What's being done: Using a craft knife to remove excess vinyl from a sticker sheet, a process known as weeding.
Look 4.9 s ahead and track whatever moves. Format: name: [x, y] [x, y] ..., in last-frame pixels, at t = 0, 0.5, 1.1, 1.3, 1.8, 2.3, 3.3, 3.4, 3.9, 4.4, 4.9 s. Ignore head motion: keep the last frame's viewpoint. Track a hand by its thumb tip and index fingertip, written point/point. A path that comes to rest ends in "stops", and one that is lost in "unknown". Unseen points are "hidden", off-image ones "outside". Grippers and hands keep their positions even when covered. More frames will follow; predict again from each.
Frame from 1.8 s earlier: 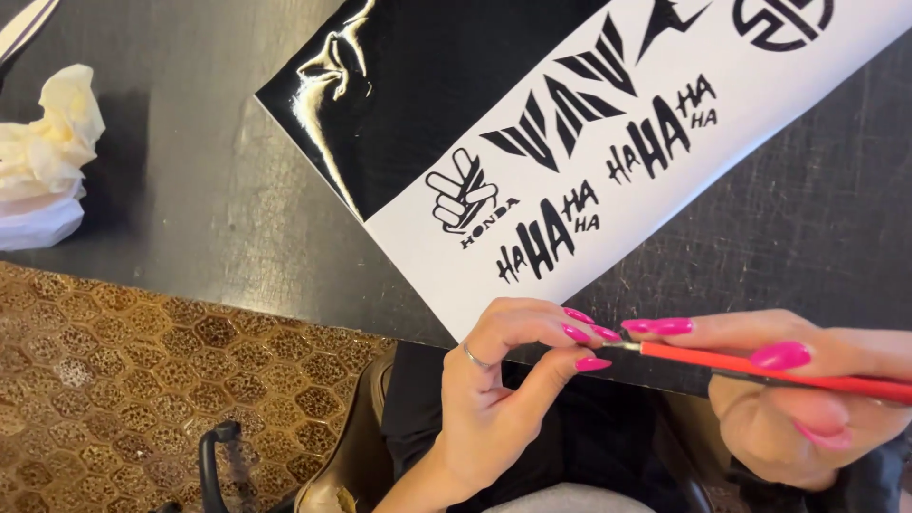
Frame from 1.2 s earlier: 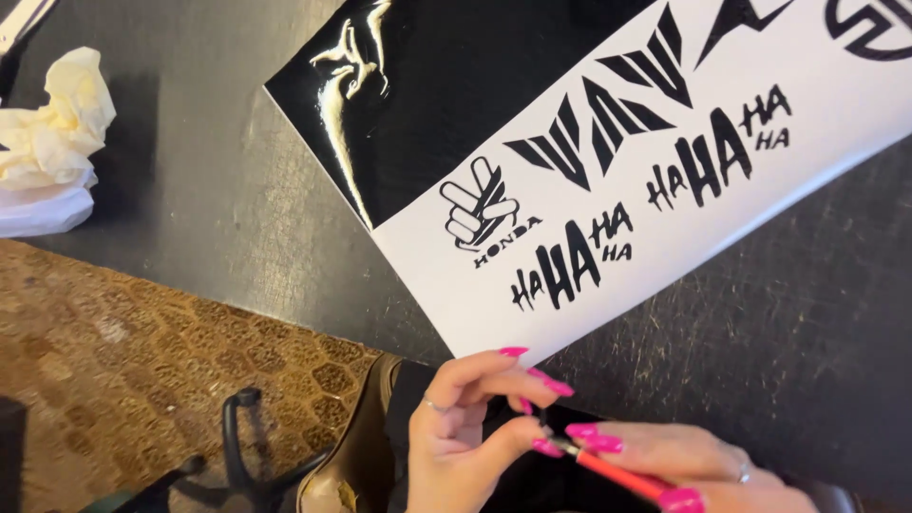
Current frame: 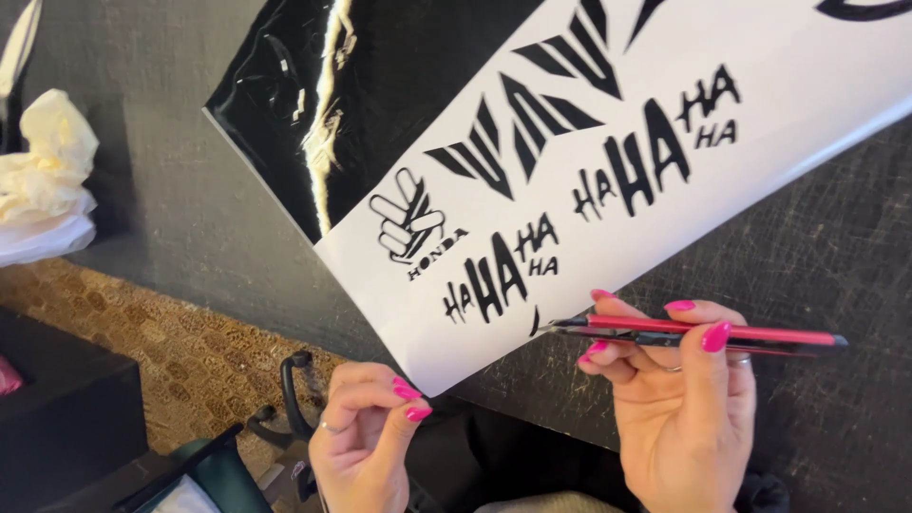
red craft knife: [691, 332] [658, 361] [650, 375] [656, 371] [667, 331] [694, 372] outside outside outside outside outside
tiny black vinyl sliver: [534, 322] [502, 313] [492, 355] [500, 338] hidden hidden hidden hidden hidden hidden hidden
left hand: [426, 397]/[411, 404] [418, 384]/[413, 383] [406, 375]/[405, 371] [407, 373]/[404, 368] [418, 376]/[420, 368] [484, 378]/[479, 382] outside outside unknown
right hand: [712, 329]/[675, 315] [656, 356]/[646, 349] [661, 371]/[638, 352] [670, 371]/[643, 355] [705, 351]/[669, 295] [729, 396]/[669, 342] outside outside unknown

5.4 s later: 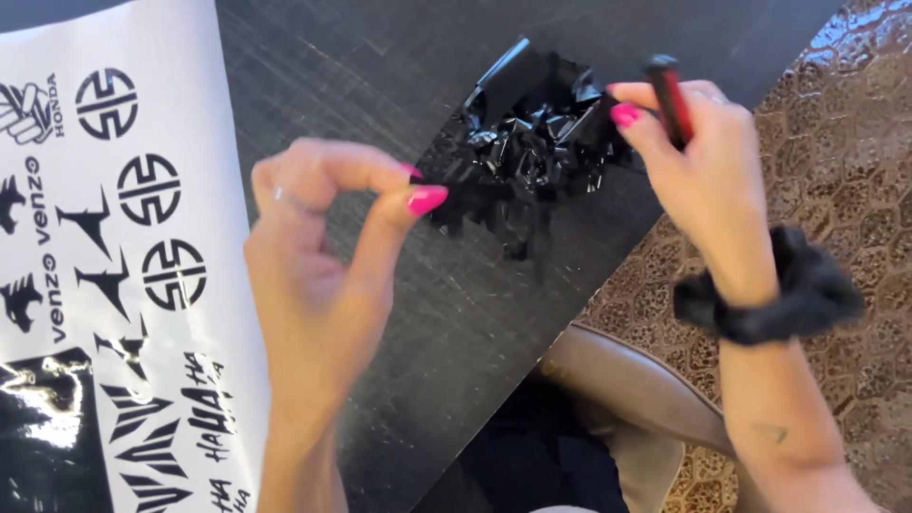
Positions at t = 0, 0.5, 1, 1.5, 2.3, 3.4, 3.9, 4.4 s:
red craft knife: [673, 105] [597, 258] [811, 230] [840, 195] [909, 114] [804, 180] [793, 175] [879, 108]
crumpled black vinyl scrap: [520, 143] [508, 165] [535, 171] [583, 139] [533, 126] [545, 123] [541, 112] [513, 134]
left hand: [422, 183]/[404, 200] [409, 136]/[396, 150] [396, 111]/[364, 120] [327, 112]/[325, 94] [343, 149]/[333, 77] [336, 164]/[311, 99] [328, 162]/[306, 98] [288, 135]/[296, 141]
right hand: [616, 123]/[615, 108] [516, 268]/[563, 218] [692, 170]/[693, 181] [883, 30]/outside [762, 44]/outside [804, 19]/outside [785, 12]/outside [727, 60]/outside

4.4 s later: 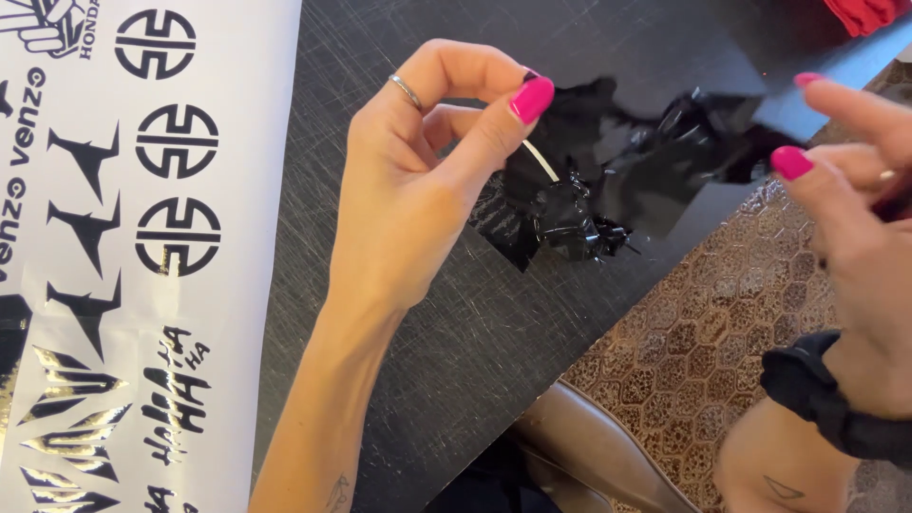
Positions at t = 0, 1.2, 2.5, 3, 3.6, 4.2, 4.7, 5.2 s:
red craft knife: [891, 207] [791, 240] [698, 342] [765, 355] [858, 291] [833, 245] [809, 231] [717, 281]
crumpled black vinyl scrap: [620, 164] [593, 223] [569, 197] [562, 193] [559, 204] stops
left hand: [542, 97]/[527, 106] [605, 160]/[601, 178] [541, 127]/[555, 109] [526, 127]/[551, 106] [515, 147]/[536, 128] [527, 136]/[553, 130] [542, 110]/[539, 172] [559, 156]/[537, 152]
right hand: [786, 152]/[814, 87] [624, 164]/[656, 166] [642, 288]/[621, 310] [722, 262]/[692, 270] [781, 236]/[785, 154] [719, 228]/[679, 160] [697, 199]/[617, 179] [635, 197]/[610, 143]

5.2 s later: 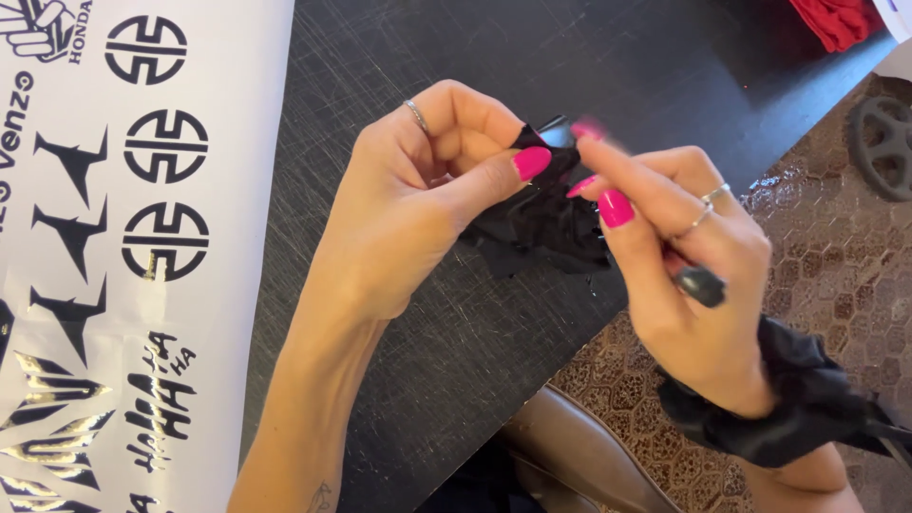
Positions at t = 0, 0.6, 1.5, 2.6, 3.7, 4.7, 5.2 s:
red craft knife: [690, 276] [659, 233] [831, 207] [876, 205] [789, 158] [588, 165] [551, 166]
crumpled black vinyl scrap: [544, 207] [509, 189] [573, 181] [595, 176] [527, 155] [548, 173] [529, 189]
left hand: [539, 156]/[518, 152] [473, 116]/[458, 109] [426, 59]/[455, 68] [442, 92]/[470, 62] [404, 88]/[334, 37] [467, 114]/[455, 92] [560, 251]/[547, 272]
right hand: [612, 196]/[588, 145] [579, 227]/[588, 248] [789, 135]/[749, 219] [868, 127]/[796, 207] [737, 86]/[701, 169] [514, 58]/[549, 104] [553, 166]/[579, 173]

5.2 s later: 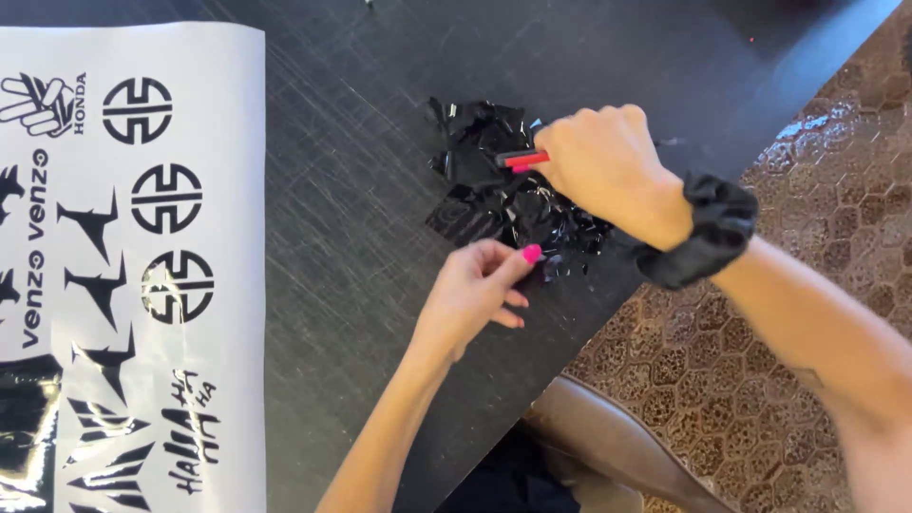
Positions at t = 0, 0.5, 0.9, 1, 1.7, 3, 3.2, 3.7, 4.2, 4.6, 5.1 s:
red craft knife: [530, 161] [615, 239] [603, 262] [627, 257] [586, 288] [791, 372] [700, 346] [702, 201] [735, 226] [733, 220] [647, 190]
crumpled black vinyl scrap: [513, 185] [511, 201] [522, 213] [514, 214] [503, 196] [513, 167] [520, 163] [515, 170] [525, 184] [527, 179] [517, 181]
left hand: [537, 251]/[528, 272] [495, 293]/[487, 310] [506, 300]/[502, 321] [485, 296]/[482, 314] [439, 224]/[439, 236] [399, 158]/[410, 128] [422, 161]/[398, 100] [376, 186]/[358, 166] [549, 272]/[537, 247] [560, 254]/[546, 256] [530, 282]/[525, 298]
right hand: [531, 161]/[561, 164] [567, 253]/[554, 196] [566, 264]/[558, 224] [588, 251]/[571, 240] [555, 289]/[580, 318] [762, 298]/[713, 338] [674, 303]/[654, 290] [663, 184]/[667, 161] [641, 210]/[643, 214] [647, 207]/[651, 211] [576, 198]/[580, 198]

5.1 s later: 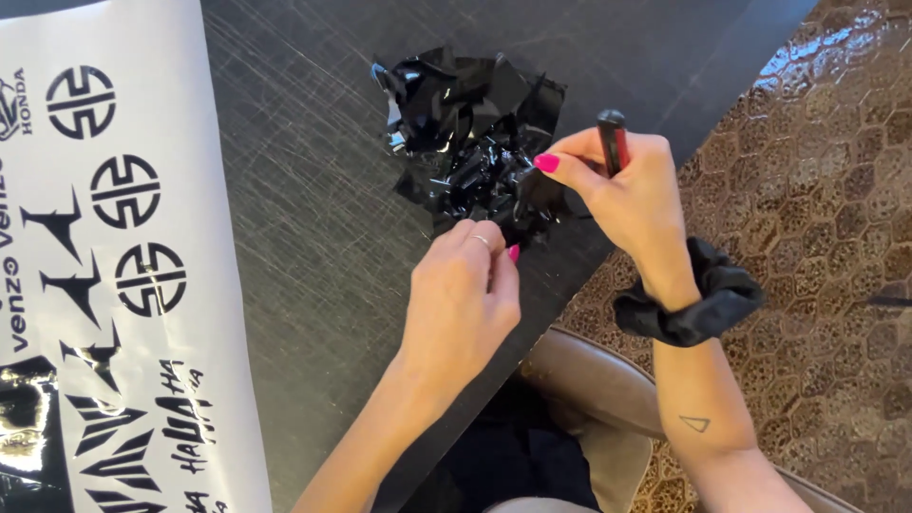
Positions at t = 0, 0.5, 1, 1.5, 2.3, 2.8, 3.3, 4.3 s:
red craft knife: [614, 147] [703, 95] [672, 213] [850, 306] [771, 249] [655, 187] [647, 166] [674, 106]
narrow black vinyl strip: hidden [408, 295] [410, 328] [472, 356] [654, 217] [594, 163] hidden hidden
left hand: [497, 257]/[492, 275] [433, 340]/[423, 346] [424, 392]/[394, 387] [472, 398]/[448, 391] [458, 329]/[474, 306] [529, 221]/[523, 208] [500, 199]/[497, 211] [499, 250]/[521, 239]
right hand: [541, 163]/[545, 163] [627, 71]/[614, 50] [650, 180]/[640, 90] [753, 251]/[753, 292] [714, 207]/[688, 221] [592, 169]/[597, 161] [569, 144]/[582, 134] [594, 96]/[630, 49]

